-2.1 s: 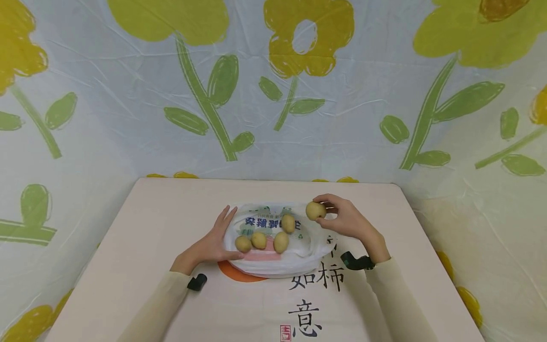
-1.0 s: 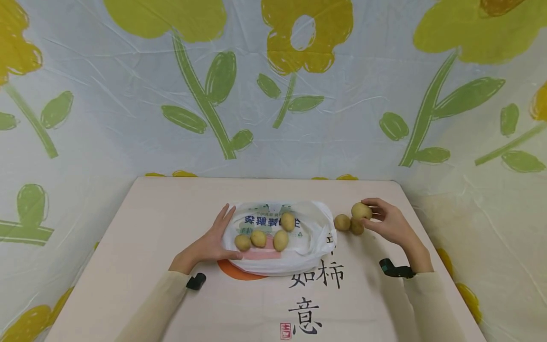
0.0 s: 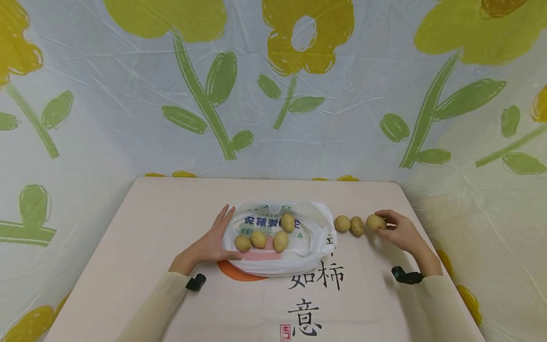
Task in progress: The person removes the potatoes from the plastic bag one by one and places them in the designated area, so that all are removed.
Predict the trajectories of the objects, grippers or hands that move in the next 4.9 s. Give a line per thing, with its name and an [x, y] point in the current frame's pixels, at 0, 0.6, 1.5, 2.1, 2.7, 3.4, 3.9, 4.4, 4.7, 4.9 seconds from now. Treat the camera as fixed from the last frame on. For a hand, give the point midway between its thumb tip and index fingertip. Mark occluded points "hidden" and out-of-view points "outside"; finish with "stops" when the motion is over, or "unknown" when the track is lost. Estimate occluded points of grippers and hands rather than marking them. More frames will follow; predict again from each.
right hand: [377, 222] [374, 225] [373, 226] [371, 223] [359, 208] unknown

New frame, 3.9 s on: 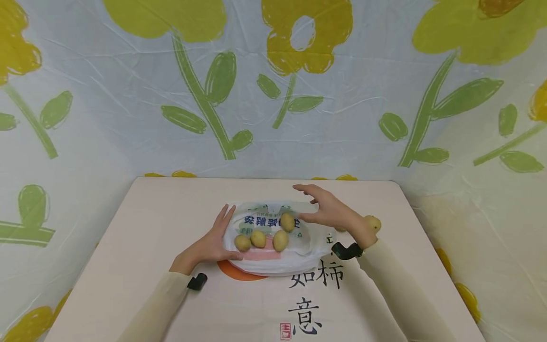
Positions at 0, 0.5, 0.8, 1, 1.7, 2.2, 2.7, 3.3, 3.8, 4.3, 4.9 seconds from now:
right hand: [297, 202] [271, 208] [263, 218] [259, 223] [258, 227] [256, 236] [256, 241] [256, 240] [256, 241] [258, 242] [260, 236]

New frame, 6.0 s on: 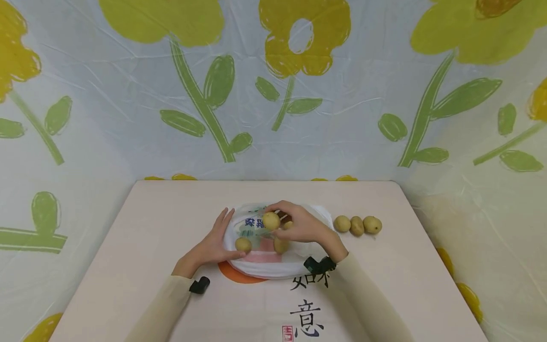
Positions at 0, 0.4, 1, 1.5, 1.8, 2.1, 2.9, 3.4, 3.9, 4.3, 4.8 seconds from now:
small yellow potato: [271, 220] [290, 217] [324, 215] [344, 225] [345, 230] [344, 234] [342, 241] stops
right hand: [270, 224] [290, 219] [325, 217] [345, 226] [346, 232] [345, 236] [343, 242] [344, 243] [344, 242] [345, 242] [345, 226]

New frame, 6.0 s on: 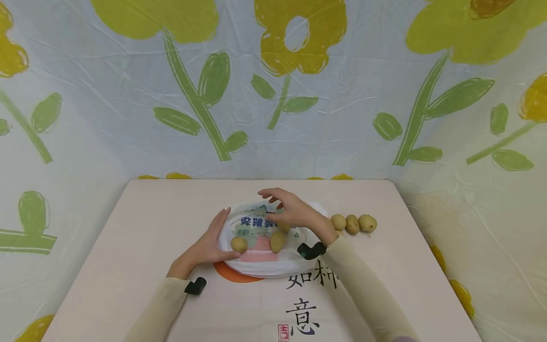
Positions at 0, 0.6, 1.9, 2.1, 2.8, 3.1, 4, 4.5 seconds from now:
small yellow potato: [239, 245] [239, 245] [239, 244] [239, 244] [252, 223] [267, 214] [326, 212] [348, 218]
right hand: [262, 206] [247, 228] [237, 249] [237, 249] [251, 227] [268, 217] [327, 214] [350, 221]

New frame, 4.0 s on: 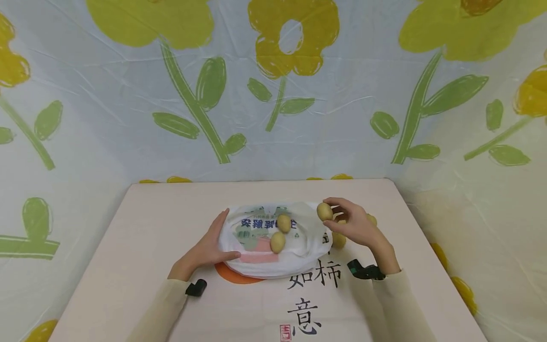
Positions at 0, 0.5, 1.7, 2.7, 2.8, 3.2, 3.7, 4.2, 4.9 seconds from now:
small yellow potato: [325, 212] [346, 217] [356, 237] [353, 240] stops
right hand: [326, 214] [348, 220] [358, 238] [354, 241] [354, 241] [354, 241] [354, 241] [354, 240] [360, 236]

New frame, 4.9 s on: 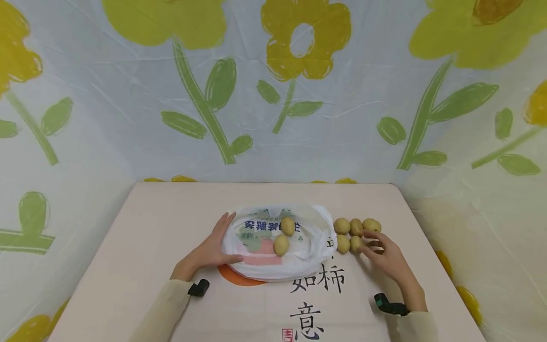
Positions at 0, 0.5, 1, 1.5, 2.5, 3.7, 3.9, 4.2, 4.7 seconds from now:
right hand: [364, 240] [366, 209] [322, 197] [290, 199] [279, 219] [287, 226] stops

